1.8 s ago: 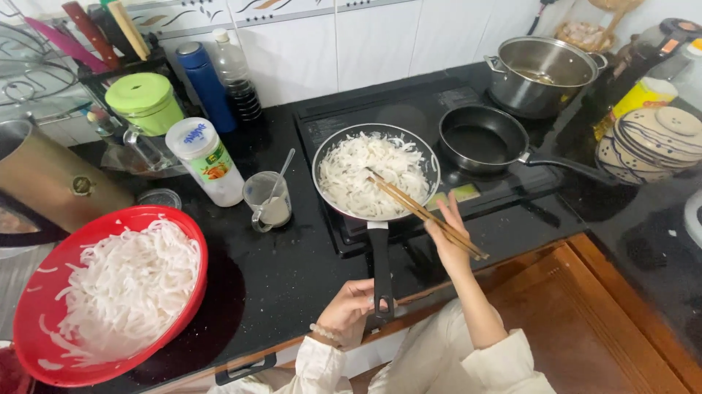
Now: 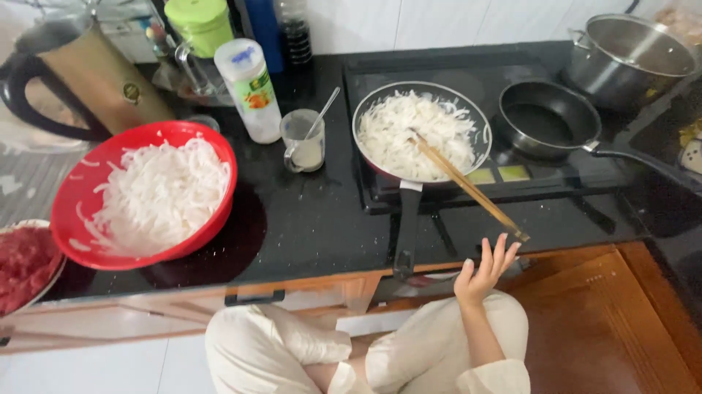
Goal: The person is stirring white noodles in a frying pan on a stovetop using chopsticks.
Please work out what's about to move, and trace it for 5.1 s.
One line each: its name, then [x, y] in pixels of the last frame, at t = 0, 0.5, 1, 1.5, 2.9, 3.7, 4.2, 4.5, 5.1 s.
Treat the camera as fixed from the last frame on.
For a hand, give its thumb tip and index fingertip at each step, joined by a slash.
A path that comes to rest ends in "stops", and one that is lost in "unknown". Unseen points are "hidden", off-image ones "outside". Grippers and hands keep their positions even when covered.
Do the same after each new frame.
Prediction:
right hand: [468, 259]/[484, 239] [467, 255]/[484, 234] [470, 260]/[483, 240] [478, 256]/[488, 238] [405, 274]/[410, 258] [395, 280]/[400, 269] [394, 283]/[401, 269] stops

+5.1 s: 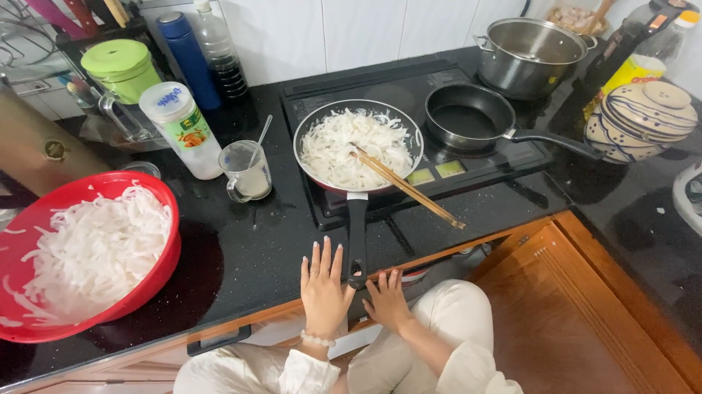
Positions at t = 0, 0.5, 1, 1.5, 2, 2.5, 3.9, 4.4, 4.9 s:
right hand: [364, 300]/[368, 279] [364, 302]/[369, 279] [364, 302]/[368, 279] [363, 300]/[367, 278] [363, 303]/[368, 280] [363, 303]/[368, 280] [359, 296]/[365, 271] [353, 315]/[361, 283] [404, 194]/[408, 180]

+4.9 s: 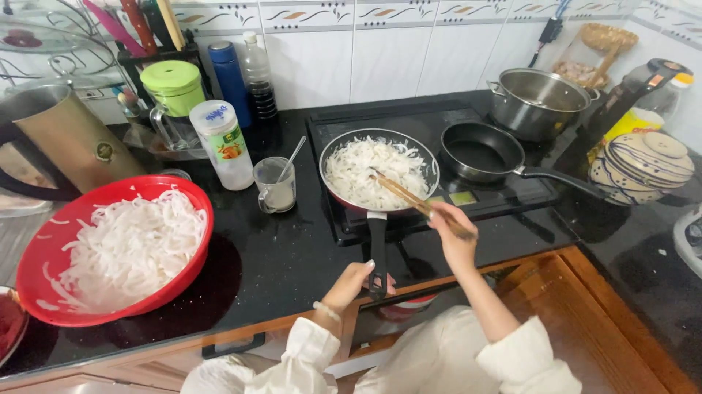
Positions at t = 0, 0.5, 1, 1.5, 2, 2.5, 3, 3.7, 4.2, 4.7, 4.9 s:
wooden chopsticks: [422, 205] [459, 184] [420, 198] [411, 163] [432, 194] [386, 173] [445, 184] [450, 184] [431, 175] [466, 207] [451, 198]
left hand: [378, 256]/[385, 286] [379, 273]/[385, 283] [380, 278]/[383, 283] [374, 280]/[382, 277] stops
right hand: [430, 214]/[435, 202] [460, 176]/[458, 172] [417, 195]/[412, 190] [412, 159]/[412, 153] [432, 192]/[430, 184] [389, 170]/[382, 167] [449, 183]/[446, 178] [451, 180]/[451, 175] [430, 170]/[429, 170] [467, 203]/[460, 200] [451, 194]/[446, 191]

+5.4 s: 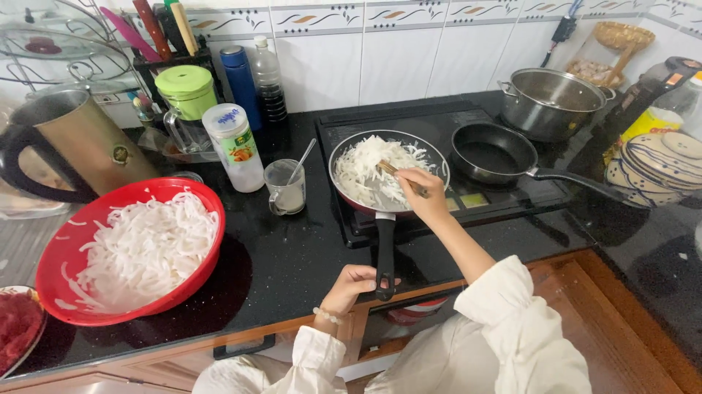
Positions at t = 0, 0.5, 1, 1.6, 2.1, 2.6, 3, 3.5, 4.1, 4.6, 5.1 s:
wooden chopsticks: [403, 178] [448, 184] [468, 182] [450, 168] [454, 198] [405, 168] [440, 183] [442, 168] [415, 146] [420, 150] [454, 189]
right hand: [399, 174]/[393, 173] [451, 176]/[448, 174] [464, 178]/[464, 171] [454, 161]/[452, 160] [455, 195]/[451, 192] [403, 166]/[402, 158] [441, 184]/[434, 178] [442, 164]/[440, 163] [418, 140]/[413, 139] [423, 145]/[419, 144] [451, 184]/[441, 177]

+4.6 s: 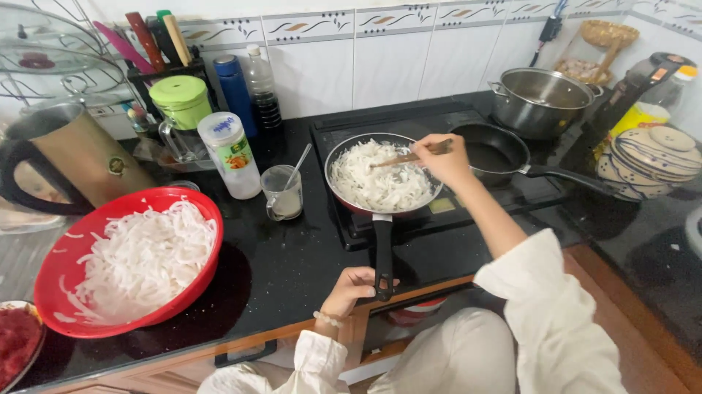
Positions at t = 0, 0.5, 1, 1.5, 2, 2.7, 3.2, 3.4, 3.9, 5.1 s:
wooden chopsticks: [415, 155] [449, 193] [393, 177] [417, 152] [485, 184] [469, 173] [430, 162] [423, 179] [436, 191] [420, 178]
right hand: [418, 150]/[414, 149] [447, 188]/[436, 182] [393, 173]/[384, 169] [418, 147]/[411, 143] [483, 174]/[473, 172] [473, 169]/[471, 168] [434, 156]/[431, 156] [424, 174]/[421, 173] [437, 188]/[432, 186] [424, 178]/[422, 177]

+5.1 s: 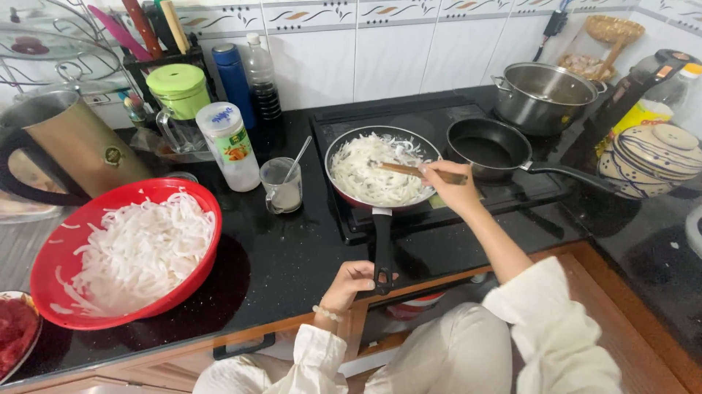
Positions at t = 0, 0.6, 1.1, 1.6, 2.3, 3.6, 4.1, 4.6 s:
wooden chopsticks: [420, 172] [398, 162] [434, 197] [441, 170] [440, 210] [454, 186] [397, 187] [399, 163]
right hand: [424, 172]/[422, 171] [405, 157]/[403, 156] [434, 193]/[429, 198] [443, 167]/[437, 166] [447, 213]/[430, 217] [464, 187]/[458, 187] [396, 189]/[392, 188] [393, 160]/[388, 159]

